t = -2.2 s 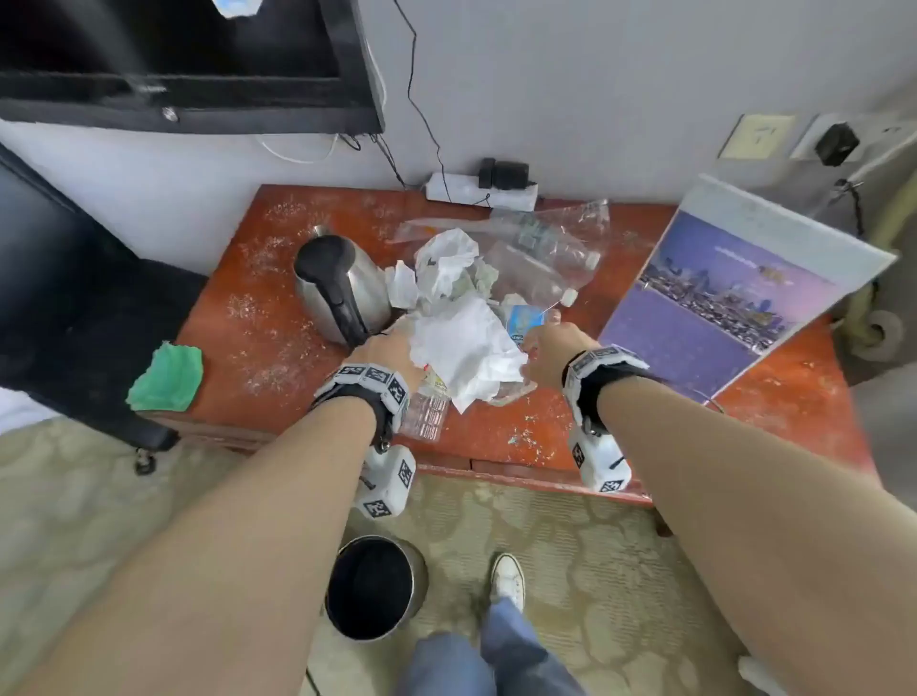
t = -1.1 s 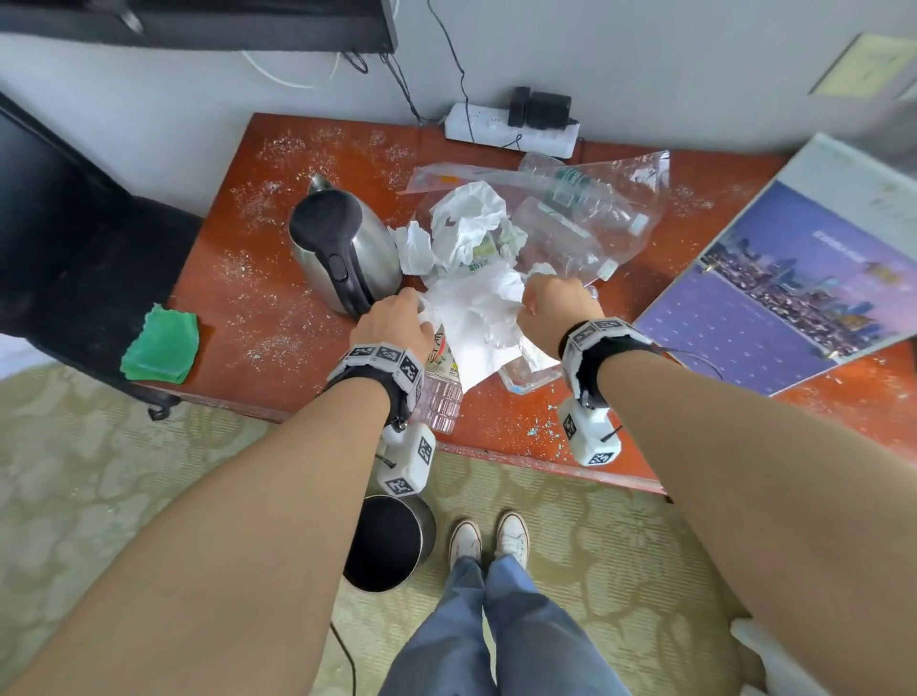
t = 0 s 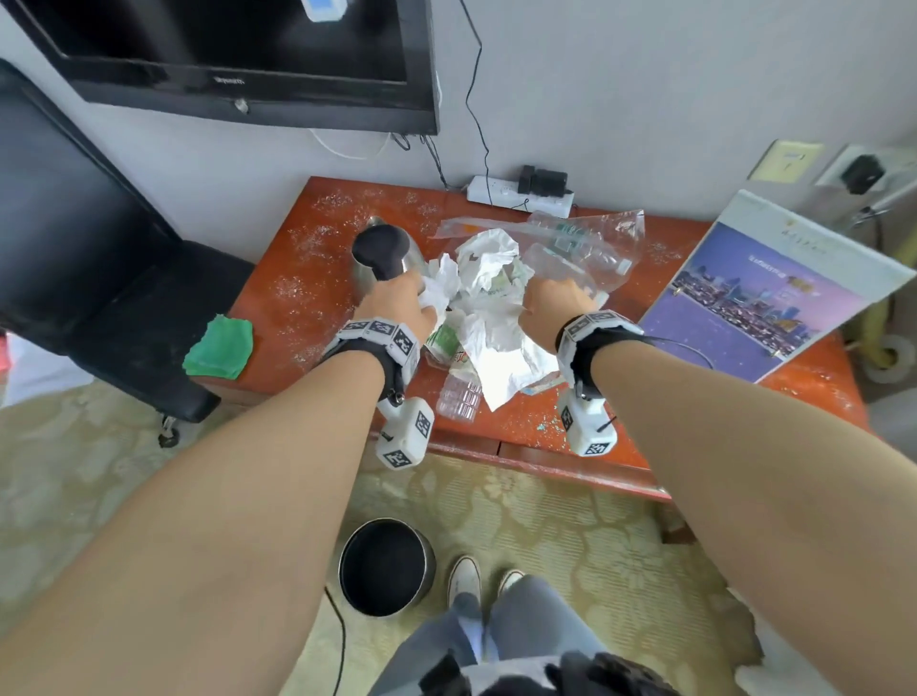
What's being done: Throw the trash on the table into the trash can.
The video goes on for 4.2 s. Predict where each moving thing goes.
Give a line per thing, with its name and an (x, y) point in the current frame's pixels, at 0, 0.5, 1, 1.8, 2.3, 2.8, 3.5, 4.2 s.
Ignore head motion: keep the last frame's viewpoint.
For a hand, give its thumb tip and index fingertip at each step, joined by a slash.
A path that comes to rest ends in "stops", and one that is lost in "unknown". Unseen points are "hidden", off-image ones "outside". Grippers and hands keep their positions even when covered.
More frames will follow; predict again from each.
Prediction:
small white tissue scrap: (434, 297) (366, 465) (374, 548) (380, 568) stops
long crumpled white tissue: hidden (443, 467) (446, 556) (417, 559) (385, 542) stops
left hand: (424, 306)/(417, 302) (342, 511)/(341, 500) (345, 572)/(344, 559) (354, 593)/(348, 584) (344, 589)/(343, 585) (371, 517)/(373, 523) (456, 350)/(458, 362) (485, 353)/(489, 319)
right hand: (535, 310)/(536, 311) (441, 468)/(443, 461) (421, 540)/(427, 537) (398, 552)/(406, 548) (403, 559)/(404, 549) (429, 503)/(425, 502) (606, 373)/(599, 380) (560, 331)/(562, 302)

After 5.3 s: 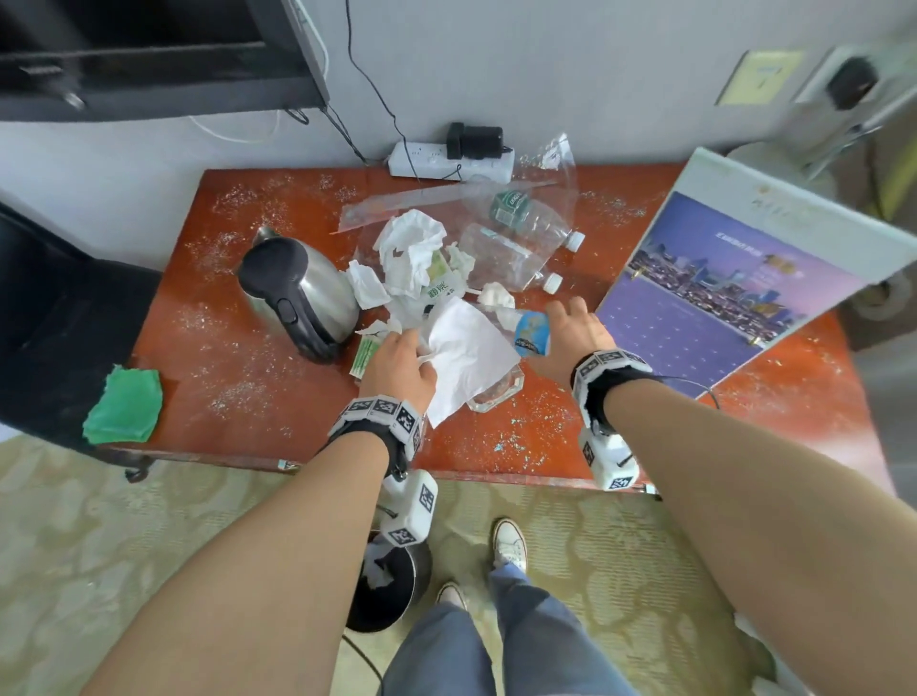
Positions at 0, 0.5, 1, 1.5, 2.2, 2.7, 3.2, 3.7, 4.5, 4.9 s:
large flat white paper sheet: (464, 354) (435, 456) (366, 567) (357, 613) (371, 567) (370, 558) stops
plastic bottle with blue label: (529, 332) (519, 462) (422, 601) (389, 614) (387, 590) (370, 571) stops
left hand: (425, 362)/(424, 357) (367, 488)/(370, 478) (281, 613)/(291, 600) (313, 639)/(307, 634) (339, 630)/(333, 623) (340, 637)/(343, 640) (325, 631)/(330, 631) (296, 503)/(298, 527) (433, 374)/(398, 356) (450, 372)/(400, 351)
right hand: (530, 360)/(552, 317) (522, 502)/(564, 455) (416, 617)/(453, 563) (387, 626)/(406, 591) (390, 604)/(400, 575) (392, 607)/(395, 574) (397, 607)/(402, 590) (451, 495)/(459, 488) (523, 331)/(525, 318) (510, 321)/(516, 293)

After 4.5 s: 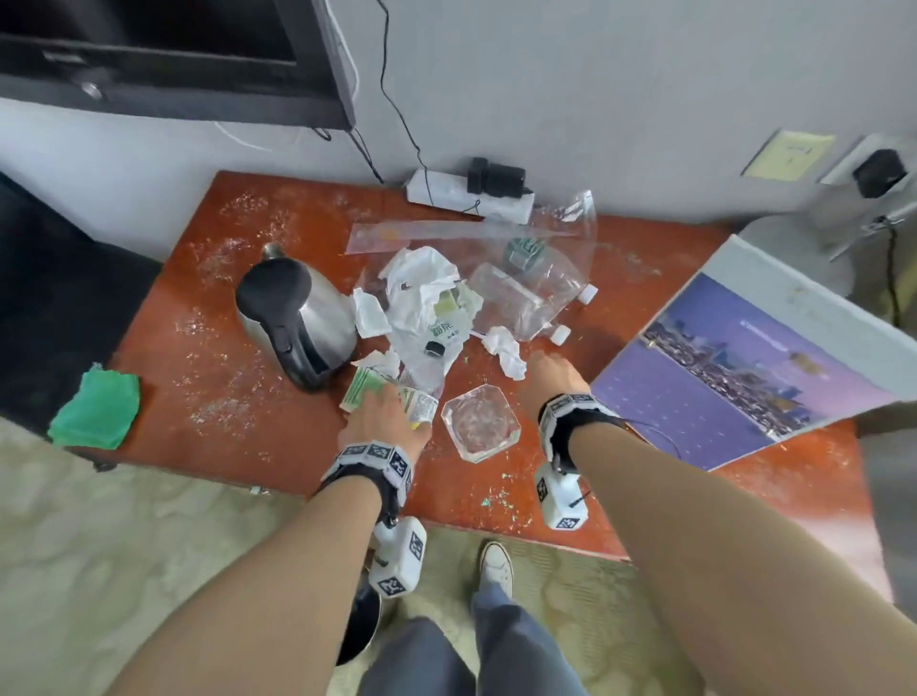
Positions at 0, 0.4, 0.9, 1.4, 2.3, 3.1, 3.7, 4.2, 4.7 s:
clear bottle with black cap: (423, 385) (423, 385) (434, 387) (416, 416) outside (319, 641) (341, 601) stops
small white tissue wad: (503, 349) (499, 336) (505, 354) (504, 391) (323, 672) (337, 645) (296, 617) hidden hidden
left hand: (427, 419)/(392, 393) (445, 417)/(396, 385) (447, 419)/(397, 392) (427, 451)/(382, 430) outside (295, 659)/(291, 676) (281, 652)/(277, 658) (277, 609)/(274, 627) (328, 471)/(331, 474)
right hand: (527, 384)/(530, 368) (514, 368)/(524, 338) (518, 381)/(530, 373) (523, 418)/(531, 410) outside/(360, 683) (352, 667)/(360, 656) (326, 636)/(336, 630) (347, 608)/(351, 614) (530, 499)/(527, 500)

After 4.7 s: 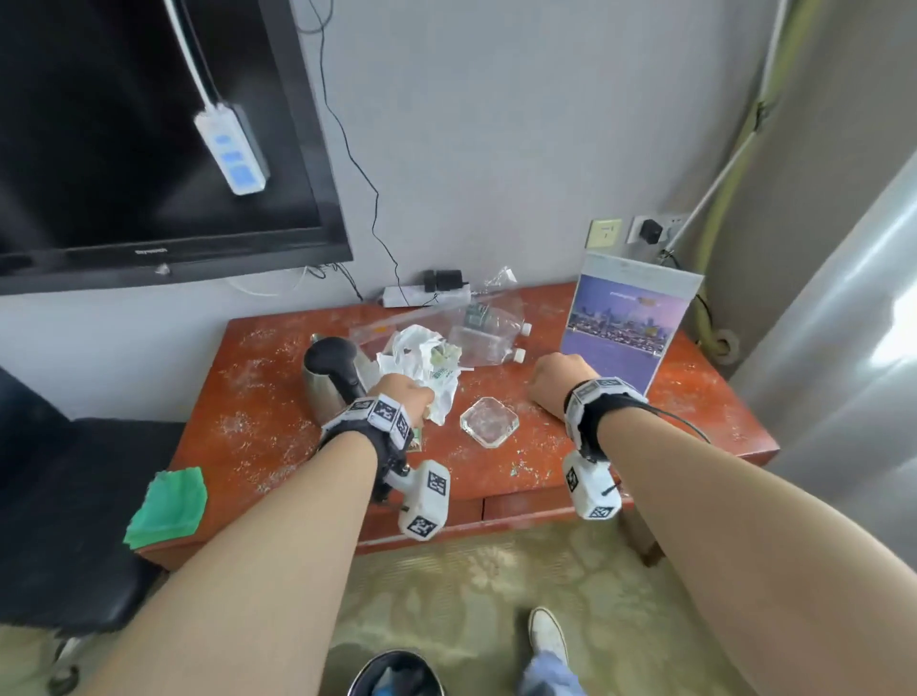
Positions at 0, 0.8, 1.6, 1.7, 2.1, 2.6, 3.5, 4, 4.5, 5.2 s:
green and white wrapper: (440, 367) (440, 367) (436, 360) (436, 360) (436, 357) (446, 346) (461, 346) (442, 446) (452, 579) outside
clear plastic bag: (458, 313) (458, 313) (459, 320) (461, 320) (460, 320) (482, 301) (498, 301) (483, 375) (465, 468) (467, 590)
folded white tissue: (385, 374) (385, 374) (385, 374) (385, 374) (385, 374) (385, 389) (458, 405) (446, 398) stops
left hand: (431, 396)/(427, 410) (452, 379)/(439, 372) (462, 390)/(436, 368) (461, 389)/(435, 368) (453, 378)/(440, 374) (447, 355)/(445, 355) (439, 318)/(433, 321) (412, 403)/(403, 409) (418, 533)/(410, 544) outside
right hand: (542, 382)/(541, 389) (512, 358)/(484, 336) (500, 366)/(465, 341) (499, 368)/(465, 341) (490, 362)/(464, 338) (501, 329)/(482, 319) (526, 294)/(513, 275) (537, 361)/(519, 341) (516, 502)/(506, 491) outside

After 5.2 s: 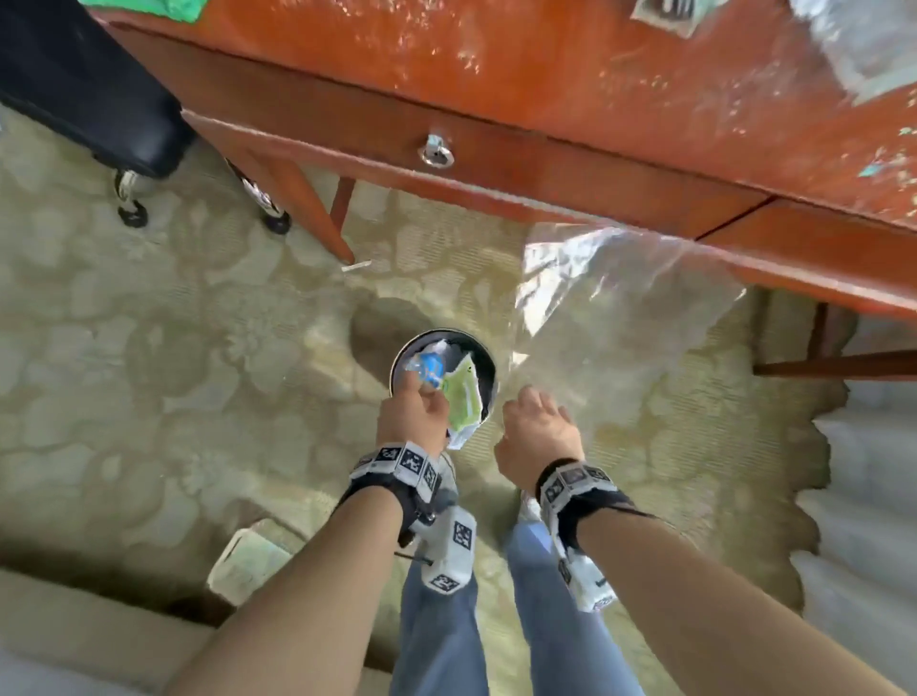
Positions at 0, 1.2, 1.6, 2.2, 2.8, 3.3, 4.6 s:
green and white wrapper: (461, 397) (420, 363) (438, 379) (430, 400) stops
clear plastic bag: (609, 316) (459, 343) (438, 346) (428, 355) stops
left hand: (437, 395)/(428, 392) (428, 387)/(435, 372) (440, 399)/(436, 394) (410, 361)/(403, 372) outside outside outside
right hand: (507, 440)/(505, 411) (425, 432)/(423, 395) (431, 418)/(433, 392) (475, 346)/(473, 348) outside outside outside

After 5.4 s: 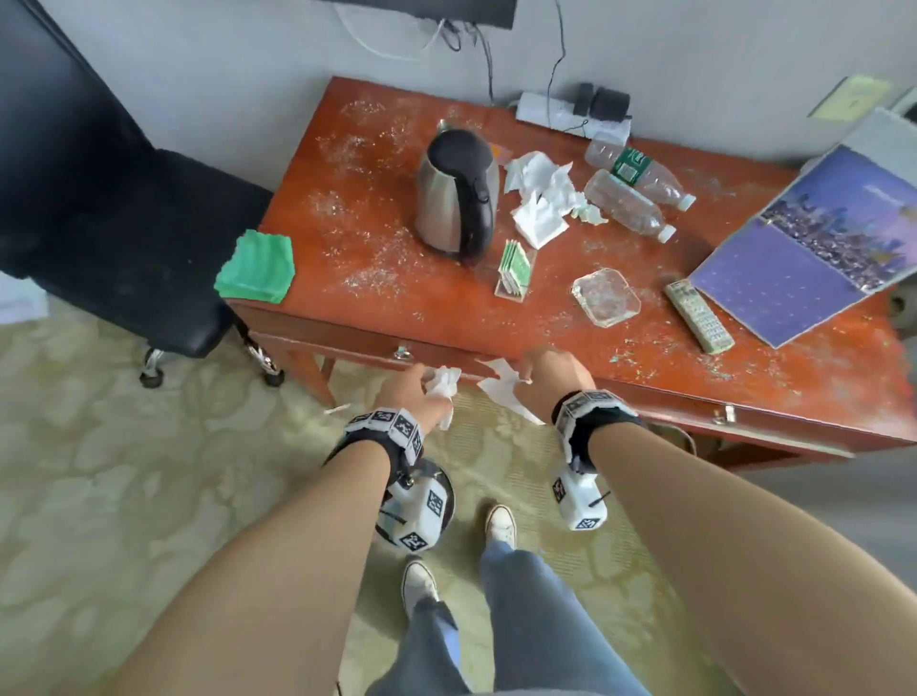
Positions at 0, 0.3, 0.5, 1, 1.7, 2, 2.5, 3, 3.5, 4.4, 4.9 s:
small crumpled white tissue: (443, 385) (380, 490) (380, 529) (392, 488) hidden hidden hidden hidden hidden hidden hidden
folded white tissue: (506, 389) (429, 485) (426, 516) (417, 489) (414, 481) stops
plastic bottle with green label: (639, 172) (639, 172) (639, 172) (639, 172) (639, 172) (639, 172) (639, 172) (639, 172) (638, 155) (678, 106) (678, 162)
clear bottle with white cap: (628, 205) (628, 205) (628, 205) (628, 205) (628, 205) (628, 205) (628, 205) (628, 205) (633, 200) (638, 167) (631, 192)
left hand: (444, 408)/(440, 379) (379, 504)/(374, 486) (377, 537)/(371, 528) (392, 505)/(379, 498) (395, 491)/(394, 492) (443, 414)/(439, 420) (598, 245)/(604, 262) (620, 178)/(618, 172) (617, 198)/(635, 179) (609, 169)/(625, 142) (638, 223)/(591, 196)
right hand: (524, 381)/(524, 376) (440, 474)/(437, 470) (433, 505)/(434, 500) (425, 480)/(426, 478) (445, 471)/(438, 472) (496, 408)/(488, 410) (736, 257)/(717, 261) (682, 180)/(678, 170) (646, 180)/(659, 156) (682, 134)/(703, 122) (691, 208)/(708, 175)

